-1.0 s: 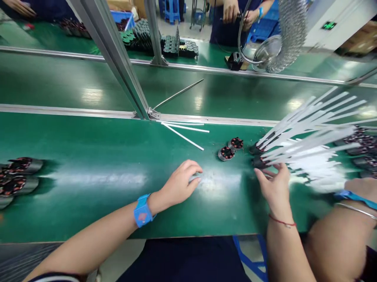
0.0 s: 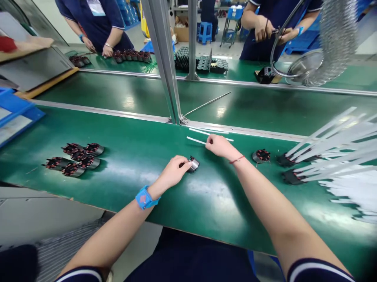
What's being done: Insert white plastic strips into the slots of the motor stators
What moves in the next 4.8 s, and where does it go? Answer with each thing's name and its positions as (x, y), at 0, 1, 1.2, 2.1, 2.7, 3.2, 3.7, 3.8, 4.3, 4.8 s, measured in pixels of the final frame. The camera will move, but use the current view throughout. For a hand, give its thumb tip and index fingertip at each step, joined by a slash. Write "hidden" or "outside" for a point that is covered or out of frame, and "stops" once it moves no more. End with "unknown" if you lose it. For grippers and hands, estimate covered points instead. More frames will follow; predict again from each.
metal motor stator: (193, 164) (206, 167) (206, 166) (206, 168) (204, 171) (208, 171) stops
white plastic strip: (203, 143) (221, 178) (226, 189) (232, 193) (223, 185) (237, 189) (236, 199) (236, 202) (230, 202) (230, 209)
white plastic strip: (211, 135) (211, 135) (211, 135) (211, 135) (197, 134) (234, 173) (222, 179) hidden hidden hidden
left hand: (190, 162)/(190, 167) (201, 169)/(203, 171) (202, 168)/(204, 172) (207, 175)/(206, 173) (204, 174)/(201, 175) (205, 175)/(204, 175) (200, 176)/(205, 178) (201, 174)/(205, 177) (203, 169)/(204, 175) (207, 177)/(204, 176)
right hand: (209, 146)/(207, 146) (211, 173)/(206, 172) (211, 170)/(208, 171) (218, 180)/(210, 176) (202, 134)/(201, 135) (235, 172)/(229, 172) (214, 176)/(213, 183) (212, 176)/(211, 181) (210, 175)/(215, 181) (213, 180)/(211, 180)

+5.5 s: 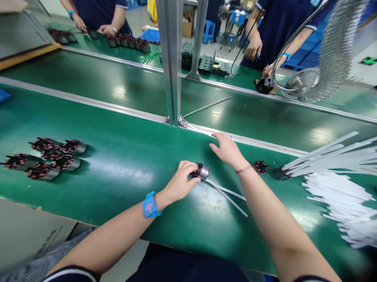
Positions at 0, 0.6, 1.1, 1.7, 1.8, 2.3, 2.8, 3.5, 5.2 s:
metal motor stator: (201, 172) (198, 174) (201, 176) (203, 176) (205, 176) (206, 177) (213, 183) (207, 178) (206, 175)
white plastic strip: (201, 131) (225, 162) (229, 189) (238, 198) (239, 198) (244, 194) (249, 190) (233, 184) (235, 186)
left hand: (199, 179)/(200, 175) (197, 177)/(195, 178) (194, 180)/(200, 177) (197, 178)/(198, 179) (198, 178)/(198, 179) (200, 179)/(200, 180) (203, 181)/(202, 185) (199, 179)/(199, 185) unknown
right hand: (212, 145)/(210, 138) (224, 163)/(216, 158) (212, 184)/(207, 181) (207, 182)/(206, 183) (208, 182)/(207, 184) (210, 182)/(209, 183) (219, 185)/(217, 188) (209, 187)/(205, 183) (204, 186)/(202, 179)

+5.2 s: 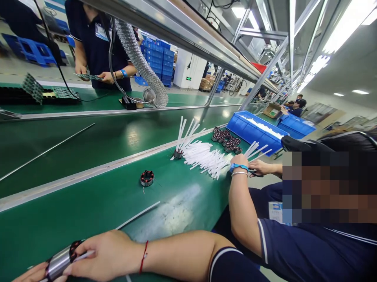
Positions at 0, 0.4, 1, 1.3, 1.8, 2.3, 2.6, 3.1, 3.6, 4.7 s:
metal motor stator: (62, 262) (62, 265) (66, 266) (62, 267) (66, 265) (70, 263) (72, 263) (75, 260) stops
white plastic strip: (127, 223) (126, 228) (125, 232) (132, 215) (131, 222) (130, 229) (129, 233) stops
bunch of white plastic strips: (205, 157) (205, 157) (205, 157) (205, 157) (205, 157) (205, 157) (205, 157) (205, 157) (205, 157) (196, 167)
right hand: outside/(61, 273) (73, 268)/(78, 260) (88, 263)/(81, 270) (85, 247)/(82, 247) (118, 196)/(113, 198) (205, 153)/(210, 151) (207, 158)/(211, 157) (215, 160)/(215, 155) (213, 161)/(214, 156) (204, 170)/(204, 168)

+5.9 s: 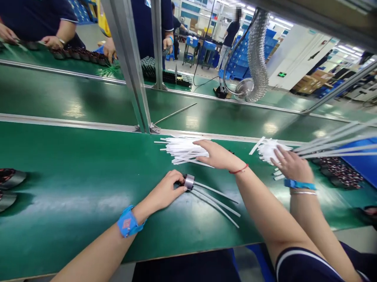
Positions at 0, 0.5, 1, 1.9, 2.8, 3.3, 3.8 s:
metal motor stator: (188, 182) (188, 181) (189, 181) (179, 173) hidden hidden (185, 176)
white plastic strip: (217, 207) (217, 204) (217, 201) (205, 188) hidden hidden (229, 206)
white plastic strip: (217, 201) (217, 199) (218, 197) (207, 179) hidden hidden (211, 182)
white plastic strip: (216, 192) (217, 189) (217, 187) (210, 173) hidden hidden (217, 175)
right hand: (197, 158)/(191, 144) outside/(369, 150) (297, 164)/(282, 156) (340, 196)/(339, 190) (244, 175)/(239, 172) unknown

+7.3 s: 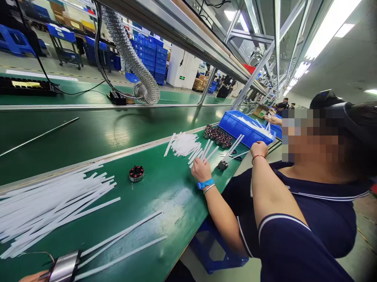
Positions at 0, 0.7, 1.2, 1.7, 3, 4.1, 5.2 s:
metal motor stator: hidden hidden (60, 278) outside (55, 277) outside outside
white plastic strip: hidden hidden (127, 260) (107, 270) hidden hidden hidden
white plastic strip: hidden (252, 123) (112, 203) (110, 247) (120, 242) (114, 271) hidden
white plastic strip: hidden hidden hidden (87, 229) (87, 229) (95, 224) outside

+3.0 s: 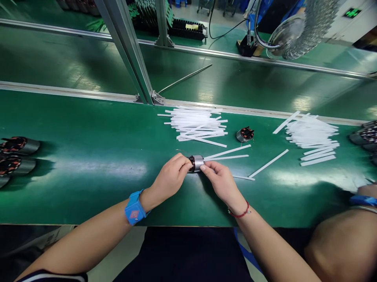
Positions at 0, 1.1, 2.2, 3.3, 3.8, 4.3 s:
metal motor stator: (197, 164) (194, 170) (197, 174) (193, 164) stops
white plastic strip: (231, 175) (224, 189) hidden hidden hidden hidden
white plastic strip: (227, 152) (227, 152) (232, 193) hidden hidden hidden
white plastic strip: (269, 164) (269, 164) (269, 164) (269, 164) (269, 164) (263, 175)
left hand: (190, 164)/(190, 170) (193, 170)/(188, 173) (190, 173)/(194, 176) (186, 163)/(191, 169) (194, 171)/(192, 171) (192, 166)/(187, 172)
right hand: (201, 166)/(198, 169) (213, 160)/(210, 158) (201, 182)/(197, 179) unknown

